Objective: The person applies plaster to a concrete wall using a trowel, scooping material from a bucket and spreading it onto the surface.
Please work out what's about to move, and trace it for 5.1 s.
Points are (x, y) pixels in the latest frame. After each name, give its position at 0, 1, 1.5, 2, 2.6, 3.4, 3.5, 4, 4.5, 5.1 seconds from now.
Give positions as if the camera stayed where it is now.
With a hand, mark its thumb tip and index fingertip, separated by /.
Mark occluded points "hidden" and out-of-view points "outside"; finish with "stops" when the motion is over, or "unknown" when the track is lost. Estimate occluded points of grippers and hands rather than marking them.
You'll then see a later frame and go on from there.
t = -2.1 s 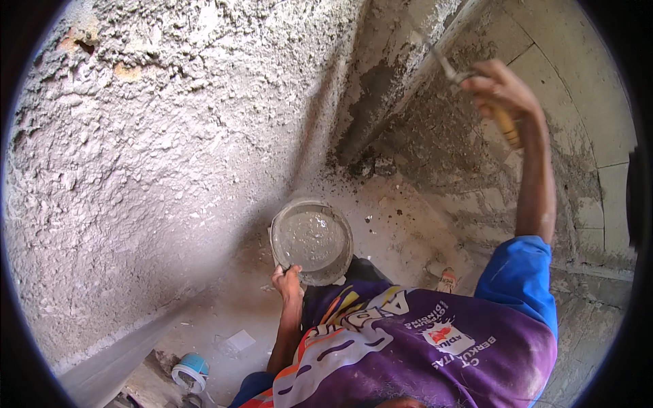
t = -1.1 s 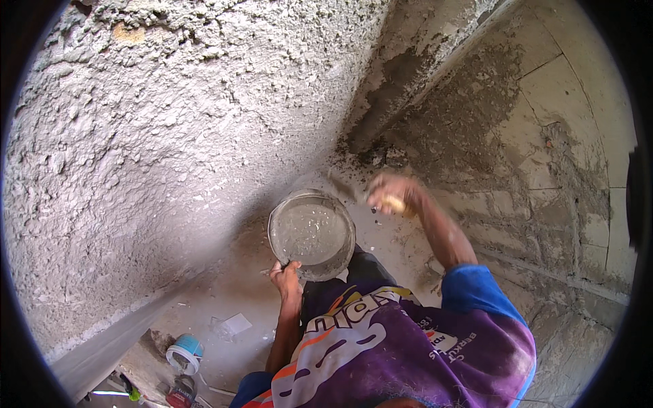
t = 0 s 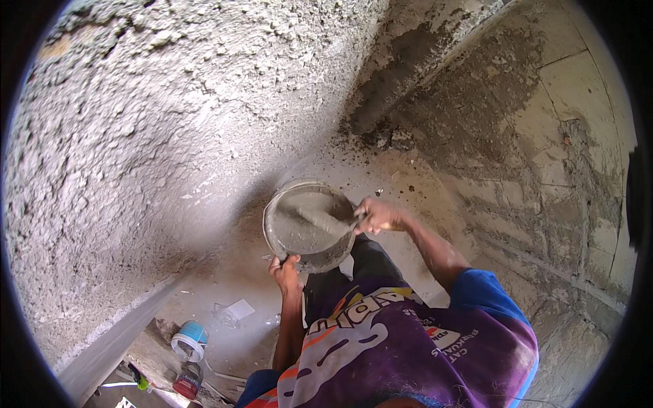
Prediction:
round bucket of plaster: (309, 226) (314, 236) (321, 235) (343, 223) (332, 212) (325, 223) (328, 220) (334, 217) (329, 219) (335, 214)
wooden-handled trowel: (345, 226) (368, 140) (443, 82) (372, 223) (378, 213) (549, 68) (457, 141) (364, 228) (430, 132) (371, 206)
left hand: (296, 259)/(291, 250) (302, 265)/(296, 260) (309, 268)/(300, 261) (328, 254)/(323, 248) (313, 236)/(298, 233) (308, 255)/(305, 249) (312, 249)/(309, 243) (315, 249)/(312, 239) (312, 248)/(309, 240) (317, 245)/(314, 236)
right hand: (357, 227)/(361, 224) (365, 153)/(365, 153) (437, 121)/(443, 112) (372, 232)/(370, 231) (389, 227)/(393, 217) (562, 87)/(554, 70) (488, 157)/(479, 136) (371, 236)/(378, 231) (447, 141)/(439, 138) (372, 215)/(372, 213)

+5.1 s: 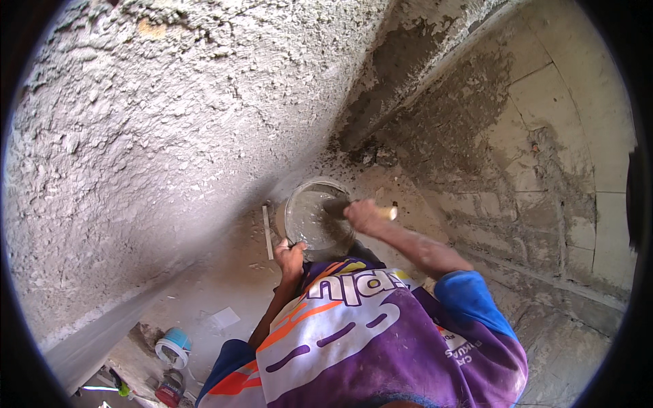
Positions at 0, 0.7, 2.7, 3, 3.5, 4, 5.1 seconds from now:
round bucket of plaster: (320, 217) (313, 223) (319, 246) (311, 250) (307, 254) (322, 241) (336, 249)
wooden-handled trowel: (352, 211) (372, 167) (346, 244) (340, 243) (392, 128) (351, 242) (355, 243)
left hand: (303, 244)/(301, 237) (298, 251)/(295, 244) (309, 273)/(302, 266) (303, 279)/(295, 273) (301, 283)/(295, 277) (312, 268)/(305, 262) (322, 272)/(316, 265)
right hand: (353, 219)/(354, 218) (386, 168)/(380, 168) (348, 251)/(349, 247) (348, 250)/(356, 241) (401, 141)/(406, 139) (356, 250)/(362, 244) (357, 248)/(358, 247)

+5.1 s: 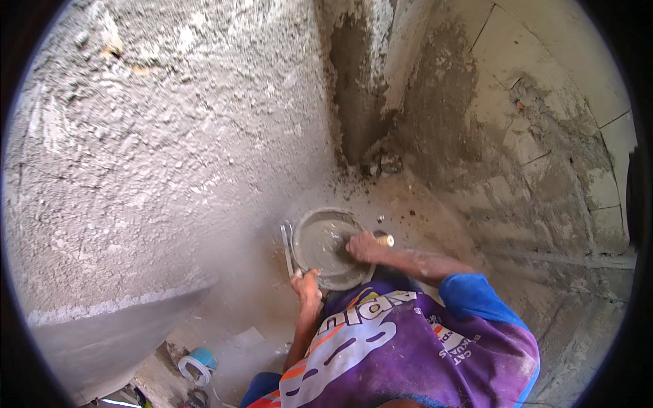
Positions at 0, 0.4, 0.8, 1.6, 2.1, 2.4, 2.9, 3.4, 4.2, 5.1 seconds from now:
round bucket of plaster: (332, 249) (352, 247) (365, 248) (365, 241) (367, 246) (373, 243) (369, 238) (373, 230) (308, 240) (331, 225)
wooden-handled trowel: (355, 245) (376, 214) (394, 77) (395, 239) (410, 163) hidden (401, 230) (408, 238) (373, 104) (352, 253)
left hand: (318, 272)/(312, 265) (343, 275)/(335, 272) (359, 277)/(350, 271) (358, 272)/(352, 266) (359, 274)/(354, 269) (360, 275)/(352, 267) (353, 265)/(346, 253) (357, 258)/(350, 249) (288, 256)/(284, 247) (303, 238)/(304, 227)
right hand: (357, 250)/(359, 249) (395, 226)/(399, 211) (413, 75)/(414, 79) (399, 243)/(400, 240) (430, 161)/(431, 156) outside (404, 235)/(403, 233) (417, 251)/(422, 251) (370, 105)/(375, 110) (348, 260)/(351, 264)

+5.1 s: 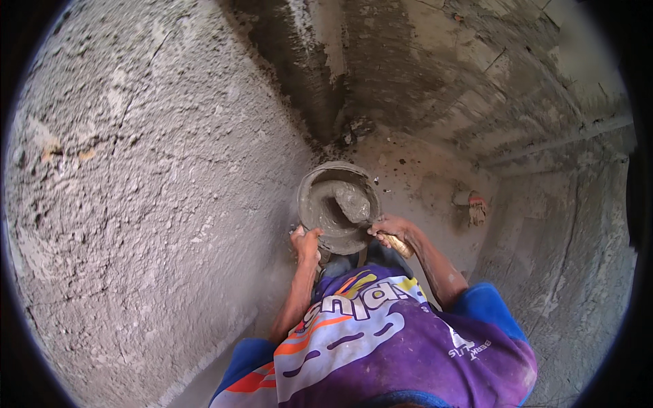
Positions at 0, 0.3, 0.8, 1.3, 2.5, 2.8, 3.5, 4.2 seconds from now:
round bucket of plaster: (339, 207) (335, 207) (313, 233) (338, 214) (315, 220) (337, 205) (322, 222) (338, 211)
wooden-handled trowel: (370, 223) (398, 173) (347, 101) (355, 217) (380, 181) (359, 217) (397, 140) (363, 196)
left hand: (319, 232)/(314, 221) (315, 233)/(309, 227) (303, 260)/(297, 256) (323, 237)/(320, 229) (306, 246)/(301, 241) (322, 230)/(317, 221) (307, 249)/(302, 243) (323, 236)/(316, 228)
right hand: (370, 232)/(375, 233) (392, 182)/(394, 186) (338, 108)/(340, 113) (361, 225)/(366, 225) (378, 189)/(383, 189) (362, 222)/(365, 223) (382, 141)/(384, 146) (374, 210)/(380, 209)

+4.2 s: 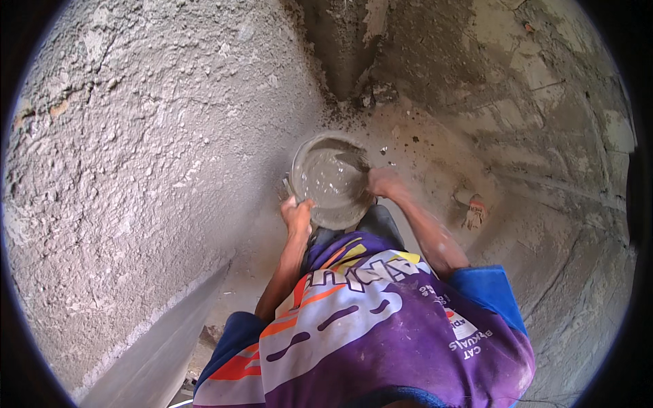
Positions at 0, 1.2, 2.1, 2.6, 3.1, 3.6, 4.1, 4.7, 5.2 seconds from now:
round bucket of plaster: (334, 181) (297, 196) (337, 176) (306, 196) (332, 181) (339, 177) (311, 196) (331, 185) (335, 183)
wooden-handled trowel: (364, 170) (305, 20) (403, 161) (294, 7) (358, 188) (413, 154) outside (355, 203) (456, 134)
left hand: (311, 203)/(307, 192) (278, 221)/(274, 214) (310, 198)/(306, 188) (289, 215)/(284, 208) (311, 203)/(308, 189) (315, 201)/(311, 190) (294, 216)/(291, 211) (313, 202)/(310, 191) (311, 205)/(308, 197)
right hand: (372, 188)/(378, 189) (277, 54)/(285, 59) (402, 173)/(397, 177) (270, 31)/(284, 32) (357, 200)/(359, 200) (412, 170)/(405, 172) (287, 5)/(299, 11) (361, 204)/(363, 207) (447, 144)/(436, 142)

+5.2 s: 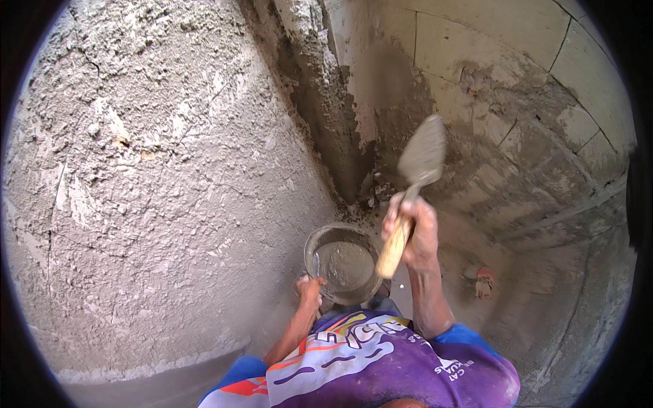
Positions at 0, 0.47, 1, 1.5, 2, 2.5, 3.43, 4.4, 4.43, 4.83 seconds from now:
round bucket of plaster: (344, 263) (320, 279) (343, 269) (341, 263) (325, 278) (342, 269) (336, 278) (345, 268) (346, 267) (343, 263)
wooden-handled trowel: (411, 194) (300, 94) (359, 278) (374, 226) (300, 65) (376, 266) (442, 155) (365, 286) (367, 286) (368, 250)
left hand: (323, 281)/(321, 275) (306, 295)/(303, 292) (325, 286)/(322, 278) (325, 279)/(318, 273) (308, 291)/(307, 288) (323, 286)/(318, 282) (318, 291)/(314, 285) (326, 285)/(324, 277) (326, 284)/(325, 277) (321, 278)/(318, 271)
right hand: (405, 202)/(399, 203) (271, 116)/(283, 121) (365, 284)/(367, 285) (385, 233)/(376, 240) (292, 83)/(299, 88) (375, 279)/(379, 276) (423, 151)/(422, 155) (363, 291)/(366, 291) (364, 292)/(368, 292) (372, 257)/(370, 263)

